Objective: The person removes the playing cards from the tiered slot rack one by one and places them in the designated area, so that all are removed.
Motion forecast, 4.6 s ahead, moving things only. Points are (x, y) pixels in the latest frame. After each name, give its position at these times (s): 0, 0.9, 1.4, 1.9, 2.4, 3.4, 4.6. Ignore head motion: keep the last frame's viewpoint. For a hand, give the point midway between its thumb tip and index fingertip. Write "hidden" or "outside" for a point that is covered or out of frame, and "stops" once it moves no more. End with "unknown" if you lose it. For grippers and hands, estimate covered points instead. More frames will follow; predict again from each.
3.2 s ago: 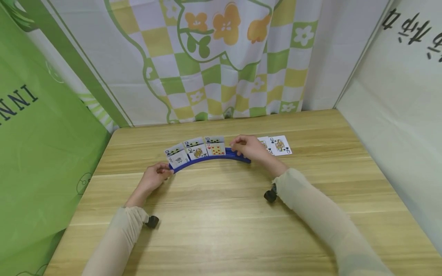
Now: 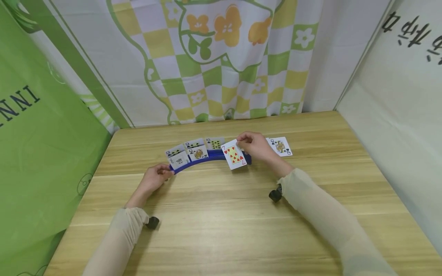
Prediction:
seven of hearts playing card: (233, 154) (245, 150) (250, 146) (258, 144) (266, 142) (280, 139) (292, 139)
right hand: (239, 142) (251, 137) (257, 135) (265, 131) (274, 130) (288, 127) (299, 128)

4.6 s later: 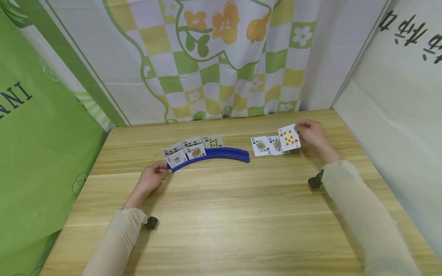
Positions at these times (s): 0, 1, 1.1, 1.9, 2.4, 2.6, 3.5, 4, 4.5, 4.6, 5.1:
seven of hearts playing card: (289, 137) (296, 140) (296, 140) (296, 144) stops
right hand: (297, 126) (304, 129) (304, 130) (307, 133) (302, 131) (299, 131) (286, 131) (277, 131) (269, 132) (269, 131) (262, 132)

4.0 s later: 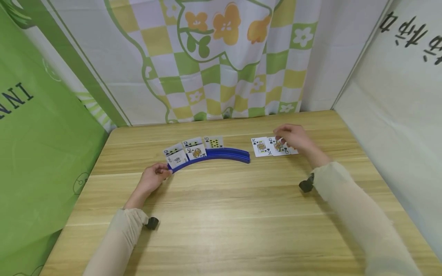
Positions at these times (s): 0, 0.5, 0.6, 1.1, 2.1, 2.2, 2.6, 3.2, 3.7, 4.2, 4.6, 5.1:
right hand: (277, 132) (270, 132) (269, 132) (263, 133) (250, 135) (249, 136) (245, 136) (240, 137) (236, 137) (232, 137) (230, 137) (227, 137)

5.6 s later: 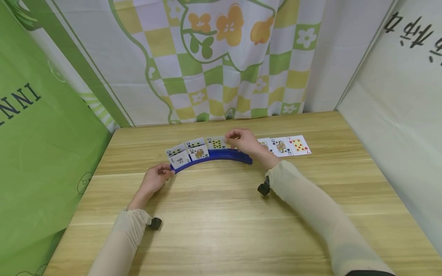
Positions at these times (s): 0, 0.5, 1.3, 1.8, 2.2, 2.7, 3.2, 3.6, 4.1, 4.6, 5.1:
ten of spades playing card: (217, 143) (217, 142) (222, 143) (228, 144) (233, 145) (239, 146) (246, 147) (252, 148) (258, 149) (264, 152) (267, 157)
right hand: (227, 140) (228, 138) (232, 134) (237, 134) (242, 135) (248, 136) (255, 137) (261, 138) (268, 140) (273, 142) (276, 147)

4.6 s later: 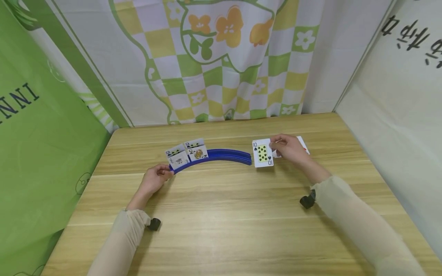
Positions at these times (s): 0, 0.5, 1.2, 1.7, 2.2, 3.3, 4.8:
ten of spades playing card: (263, 153) (266, 157) (268, 165) stops
right hand: (272, 143) (275, 147) (276, 156) (279, 160) (279, 157) (267, 148) (244, 147)

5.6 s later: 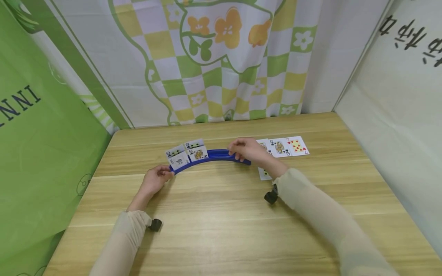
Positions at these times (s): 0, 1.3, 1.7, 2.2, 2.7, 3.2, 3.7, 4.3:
queen of clubs playing card: (198, 154) (198, 154) (198, 154) (198, 154) (198, 154) (199, 155) (201, 154) (208, 156)
right hand: (232, 148) (218, 148) (215, 149) (212, 148) (209, 148) (208, 149) (209, 146) (215, 144)

